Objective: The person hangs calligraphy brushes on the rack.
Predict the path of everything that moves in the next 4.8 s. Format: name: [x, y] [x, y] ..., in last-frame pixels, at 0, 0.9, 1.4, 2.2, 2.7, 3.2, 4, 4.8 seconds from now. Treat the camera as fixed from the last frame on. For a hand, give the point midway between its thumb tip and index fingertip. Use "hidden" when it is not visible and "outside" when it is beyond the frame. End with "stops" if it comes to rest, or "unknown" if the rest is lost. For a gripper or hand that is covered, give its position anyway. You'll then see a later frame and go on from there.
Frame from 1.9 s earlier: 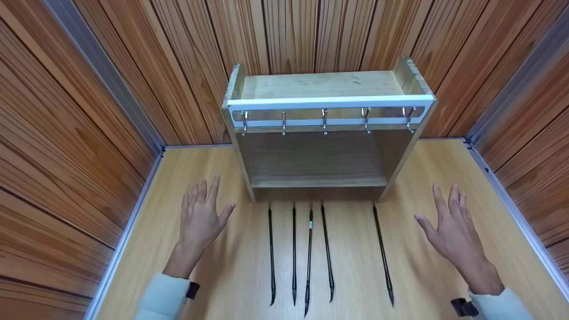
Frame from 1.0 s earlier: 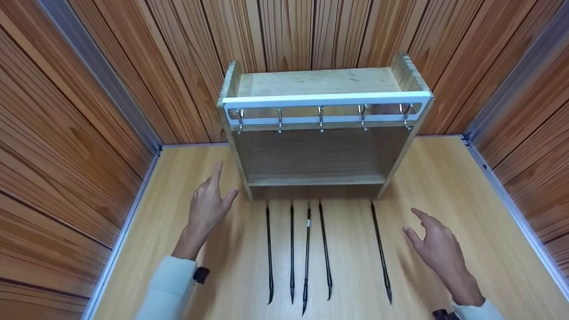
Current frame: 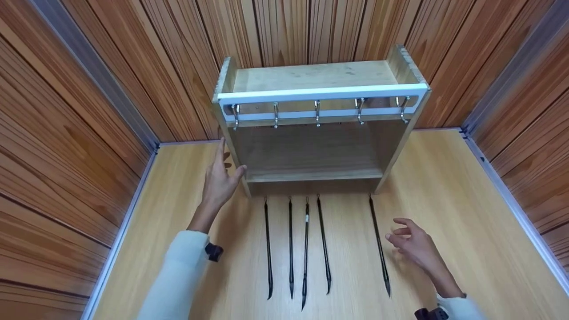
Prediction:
black calligraphy brush: [380, 245] [380, 245] [381, 245] [387, 237] [389, 225] [396, 210] [410, 197] [409, 193]
right hand: [394, 228] [386, 242] [384, 242] [390, 236] [394, 228] [401, 216] [414, 203] [414, 196]

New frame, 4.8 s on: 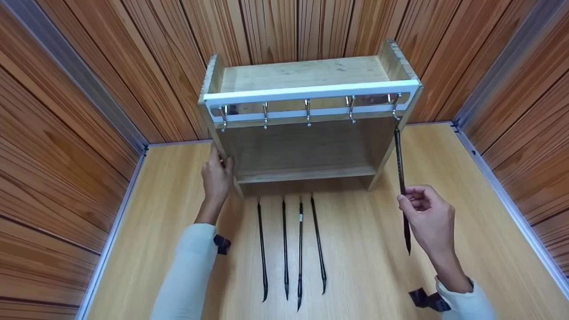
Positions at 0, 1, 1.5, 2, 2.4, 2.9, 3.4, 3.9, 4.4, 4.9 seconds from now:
black calligraphy brush: [403, 191] [403, 187] [396, 180] [390, 172] [386, 166] [378, 154] stops
right hand: [407, 194] [405, 191] [398, 187] [394, 184] [388, 178] [385, 185] [375, 195] [365, 206] [358, 219] [350, 236]

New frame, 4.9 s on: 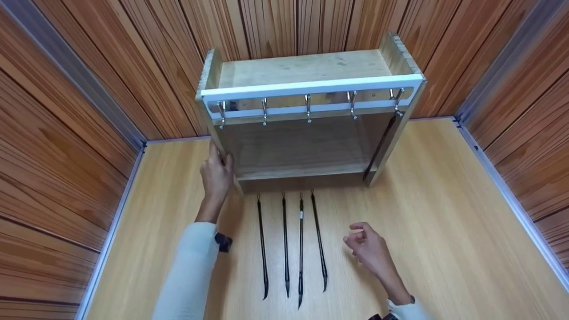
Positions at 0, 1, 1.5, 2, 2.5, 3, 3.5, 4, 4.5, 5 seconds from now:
black calligraphy brush: [319, 242] [319, 242] [319, 242] [319, 242] [319, 242] [325, 232] [330, 222] [340, 212] [348, 201] [355, 184]
right hand: [351, 233] [339, 251] [328, 256] [325, 258] [326, 258] [331, 251] [337, 246] [346, 238] [352, 228] [357, 210]

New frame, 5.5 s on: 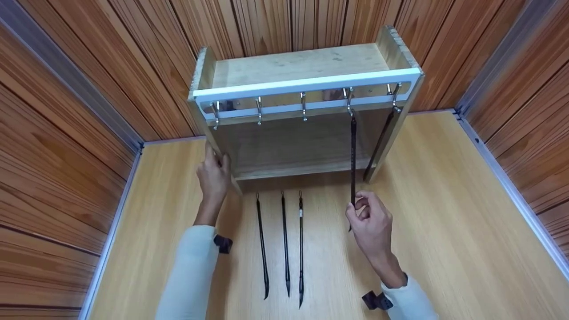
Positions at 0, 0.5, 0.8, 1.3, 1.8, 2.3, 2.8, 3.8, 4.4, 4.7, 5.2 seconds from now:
black calligraphy brush: [353, 174] [350, 176] [351, 174] [350, 175] [345, 165] [341, 150] stops
left hand: [224, 145] [224, 146] [224, 146] [224, 146] [224, 146] [225, 146] [224, 146] [225, 147] [227, 162] [229, 174] [239, 190]
right hand: [357, 202] [355, 204] [356, 203] [354, 202] [348, 189] [344, 190] [343, 193] [394, 182] [407, 174] [411, 165] [413, 157]

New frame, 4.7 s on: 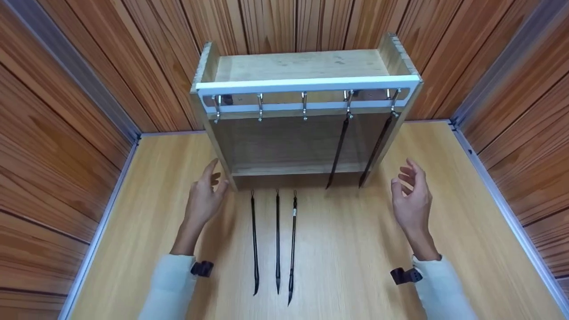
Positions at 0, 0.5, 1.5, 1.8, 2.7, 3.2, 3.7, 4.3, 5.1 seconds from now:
left hand: [226, 169] [235, 185] [246, 209] [243, 219] [245, 243] [241, 247] [243, 247] [254, 240] [262, 239]
right hand: [406, 171] [408, 163] [406, 141] [404, 136] [396, 128] stops

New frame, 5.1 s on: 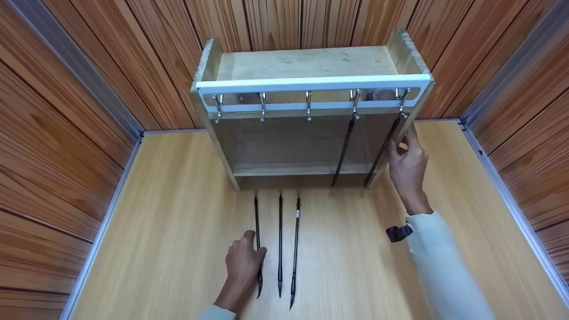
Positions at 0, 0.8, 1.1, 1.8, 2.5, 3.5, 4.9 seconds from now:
black calligraphy brush with curved tip: [258, 246] [261, 242] [265, 235] [259, 223] [244, 210] [236, 190] [234, 175]
left hand: [264, 240] [266, 237] [269, 231] [263, 224] [249, 213] [242, 194] [243, 188]

